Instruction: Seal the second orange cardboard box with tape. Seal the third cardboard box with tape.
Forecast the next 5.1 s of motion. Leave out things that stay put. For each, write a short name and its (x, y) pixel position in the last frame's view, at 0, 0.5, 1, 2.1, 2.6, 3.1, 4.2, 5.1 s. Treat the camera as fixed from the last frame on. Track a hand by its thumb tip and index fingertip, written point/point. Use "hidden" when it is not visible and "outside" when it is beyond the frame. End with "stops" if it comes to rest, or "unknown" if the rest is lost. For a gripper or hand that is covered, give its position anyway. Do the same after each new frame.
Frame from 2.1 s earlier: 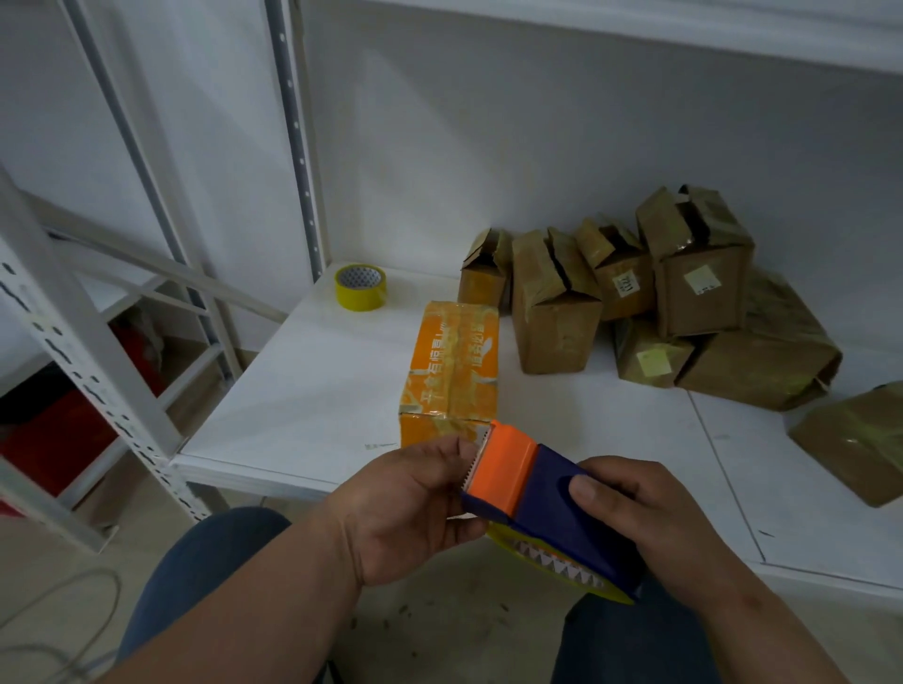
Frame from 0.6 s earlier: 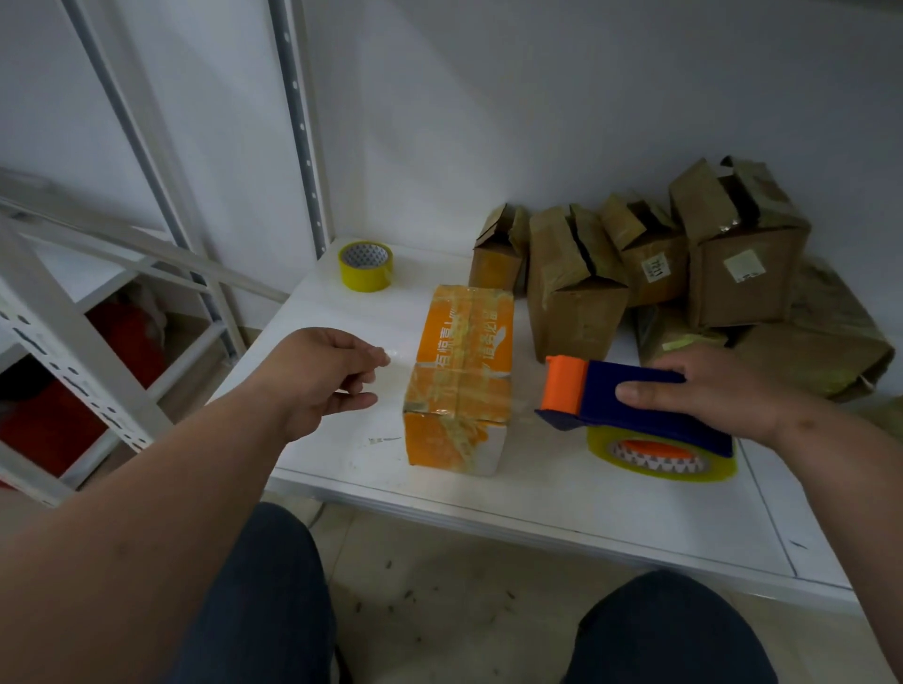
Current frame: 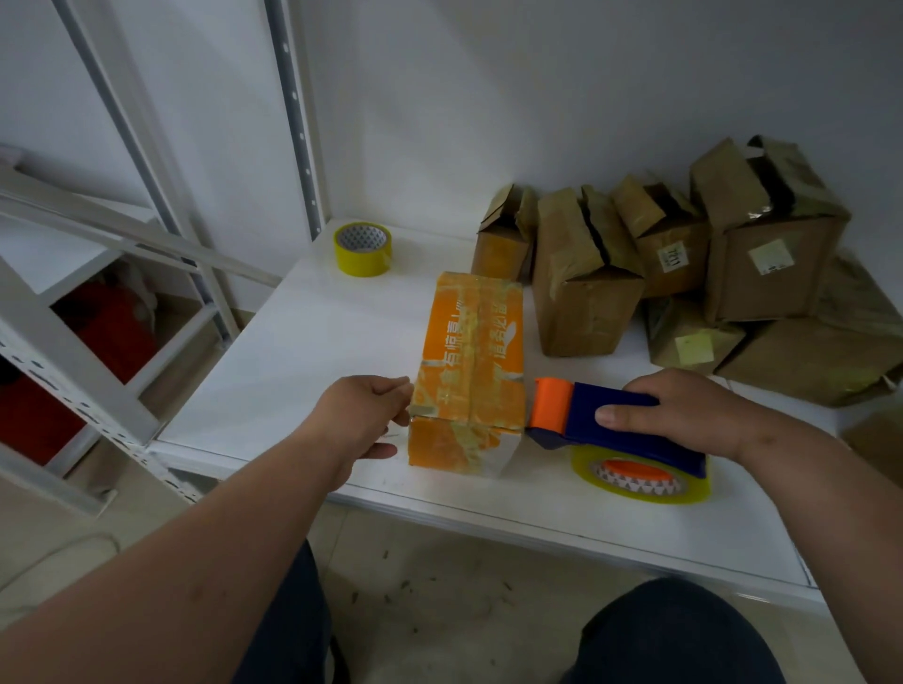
blue and orange tape dispenser: (621, 432) (614, 440) (630, 439) (607, 471) (620, 439) (803, 475) outside outside
orange printed cardboard box: (468, 372) (468, 372) (482, 369) (486, 358) (479, 373) (693, 466) outside outside
brown cardboard box with white label: (768, 230) (768, 230) (768, 230) (768, 230) (768, 230) (768, 230) (768, 230) (802, 240)
left hand: (408, 377)/(414, 380) (383, 367)/(391, 336) (512, 418)/(480, 334) (521, 425)/(481, 335) (485, 395)/(458, 393) (678, 478)/(638, 465) outside/(857, 324) (770, 204)/(776, 171)
right hand: (590, 407)/(611, 424) (588, 413)/(604, 427) (611, 417)/(625, 432) (555, 427)/(574, 433) (596, 395)/(628, 432) (815, 433)/(821, 484) outside outside

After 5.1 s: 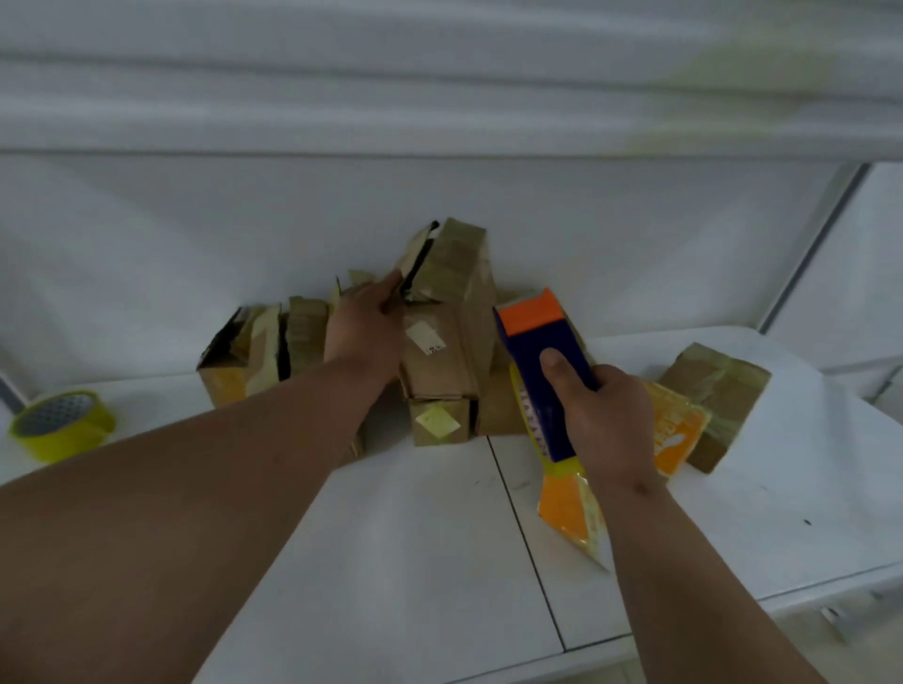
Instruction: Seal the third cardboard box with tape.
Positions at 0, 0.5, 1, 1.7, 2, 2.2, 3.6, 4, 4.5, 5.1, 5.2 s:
blue and orange tape dispenser: (547, 372) (500, 496) (307, 572) (284, 545) (263, 545) (240, 573) outside (53, 675) outside (148, 550) (203, 536)
brown cardboard box with white label: (446, 313) (195, 555) (86, 667) (89, 674) outside outside outside stops
left hand: (390, 295)/(393, 264) (49, 504)/(119, 465) (9, 670)/(19, 623) (75, 682)/(85, 543) outside/(135, 585) outside/(135, 586) outside outside outside outside outside
right hand: (552, 347)/(560, 395) (487, 462)/(504, 502) (286, 537)/(322, 576) (249, 519)/(306, 526) (228, 524)/(286, 526) (193, 567)/(275, 550) outside/(111, 610) outside/(112, 612) outside/(14, 551) (2, 603)/(228, 505) (81, 562)/(254, 495)

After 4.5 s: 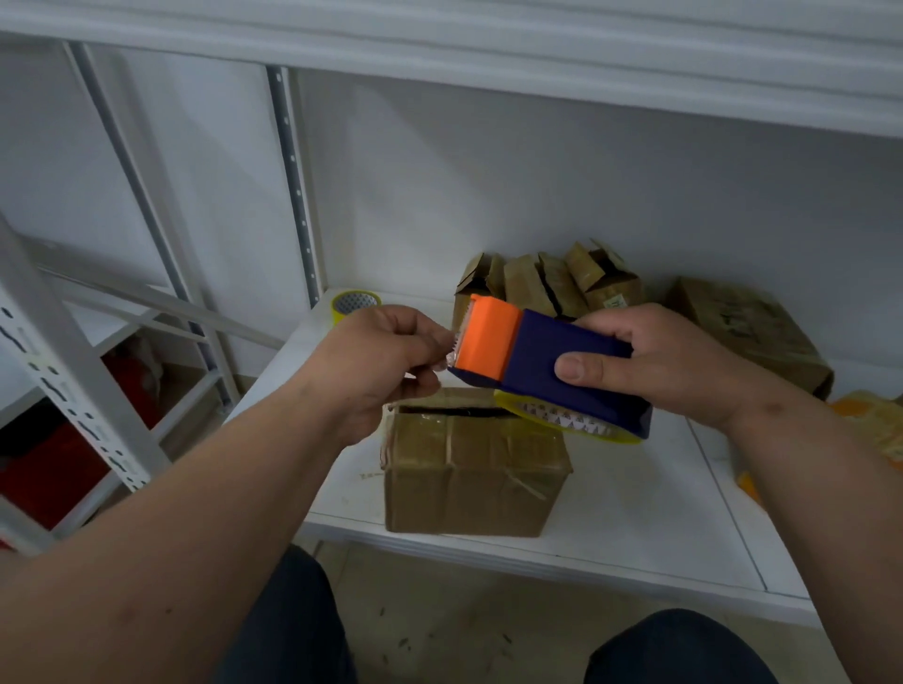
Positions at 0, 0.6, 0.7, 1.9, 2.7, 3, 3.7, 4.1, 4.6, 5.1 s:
blue and orange tape dispenser: (552, 369) (638, 371) (666, 373) (648, 422) (633, 459) (635, 452) (613, 450) (638, 464) (658, 460) (616, 456)
brown cardboard box with white label: (473, 463) (473, 463) (473, 463) (473, 463) (491, 438) (496, 437) (476, 432) (472, 435) stops
left hand: (433, 352)/(449, 350) (332, 353)/(336, 356) (321, 361)/(323, 364) (383, 426)/(377, 446) (519, 495)/(503, 374) (521, 481)/(504, 378) (513, 480)/(509, 380) (508, 471)/(507, 379) stops
right hand: (559, 364)/(544, 354) (653, 359)/(631, 370) (665, 355)/(647, 369) (607, 405)/(635, 416) (609, 435)/(622, 451) (614, 428)/(625, 444) (591, 425)/(603, 442) (638, 445)/(620, 456) (638, 435)/(644, 454) (569, 436)/(594, 444)

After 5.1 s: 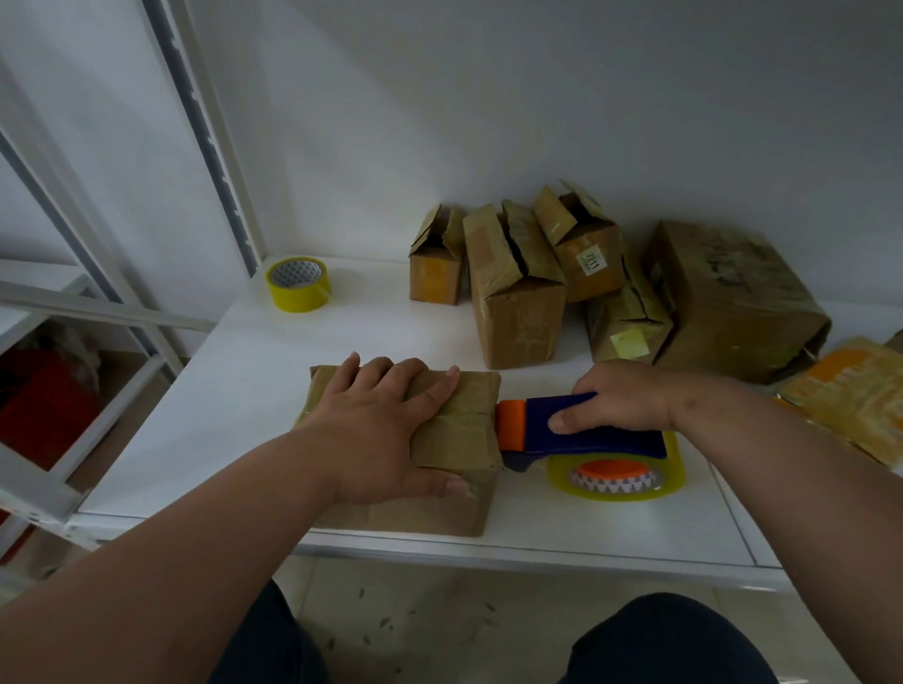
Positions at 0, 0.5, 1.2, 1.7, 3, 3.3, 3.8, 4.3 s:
blue and orange tape dispenser: (593, 440) (598, 460) (648, 447) (659, 433) (566, 490) (552, 482) (528, 473) (533, 461)
brown cardboard box with white label: (402, 448) (404, 449) (386, 439) (382, 417) (377, 423) stops
left hand: (465, 479)/(461, 360) (466, 483)/(474, 370) (504, 484)/(495, 424) (436, 477)/(473, 434) (432, 381)/(468, 437) (420, 417)/(422, 417) (406, 417)/(419, 417) (356, 343)/(355, 349)
right hand: (539, 421)/(568, 427) (546, 422)/(573, 434) (611, 405)/(633, 432) (644, 406)/(646, 414) (591, 511)/(556, 458) (568, 489)/(545, 457) (528, 472)/(527, 449) (561, 471)/(532, 437)

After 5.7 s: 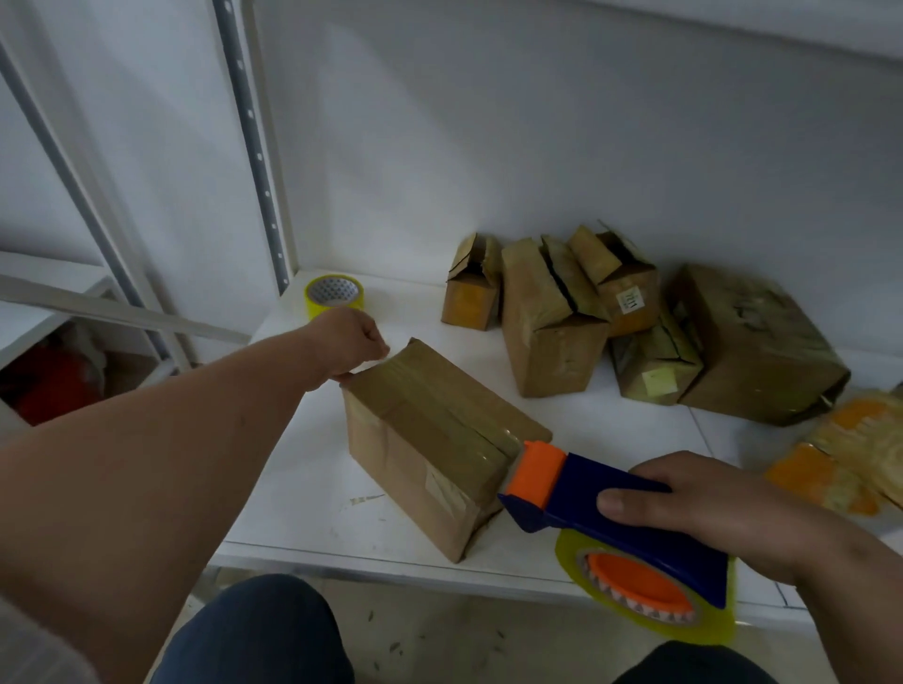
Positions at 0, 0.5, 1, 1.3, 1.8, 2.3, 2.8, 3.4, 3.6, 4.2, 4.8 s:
blue and orange tape dispenser: (624, 533) (608, 524) (607, 510) (606, 510) (647, 540) (607, 530) (680, 522) (692, 531) (682, 541) (670, 584) (631, 545)
brown cardboard box with white label: (440, 446) (440, 446) (437, 452) (438, 453) (449, 461) (448, 464) (439, 465) (458, 462) (469, 490) stops
left hand: (390, 347)/(382, 354) (392, 318)/(394, 303) (496, 481)/(486, 383) (500, 516)/(507, 391) (506, 515)/(505, 387) (515, 517)/(506, 389) (522, 475)/(511, 396) (445, 498)/(499, 425) (511, 464)/(520, 390) (563, 504)/(557, 510) (505, 455)/(514, 472)
right hand: (603, 508)/(601, 523) (574, 494)/(592, 511) (575, 487)/(592, 493) (576, 487)/(595, 495) (609, 511)/(637, 532) (565, 476)/(577, 500) (643, 461)/(657, 496) (694, 512)/(671, 511) (708, 543)/(663, 519) (698, 593)/(647, 555) (667, 567)/(614, 520)

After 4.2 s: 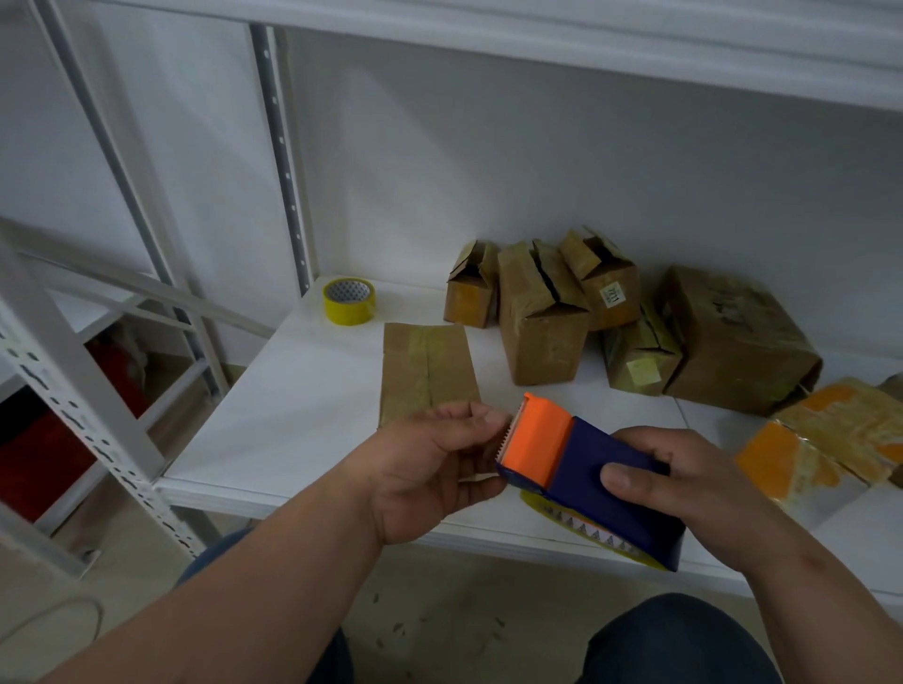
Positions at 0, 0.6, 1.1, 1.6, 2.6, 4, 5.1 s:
blue and orange tape dispenser: (593, 482) (567, 458) (630, 418) (601, 398) (551, 443) (558, 436) (630, 439)
brown cardboard box with white label: (427, 388) (427, 388) (427, 388) (427, 388) (434, 386) (436, 387) (440, 409)
left hand: (512, 424)/(509, 432) (474, 398)/(480, 409) (359, 353)/(362, 355) (351, 387)/(351, 387) (461, 404)/(421, 352) (461, 407)/(425, 354) (352, 424)/(439, 391)
right hand: (606, 479)/(582, 469) (584, 461)/(561, 448) (628, 407)/(618, 413) (573, 375)/(588, 393) (533, 419)/(537, 436) (506, 415)/(532, 420) (610, 406)/(625, 435)

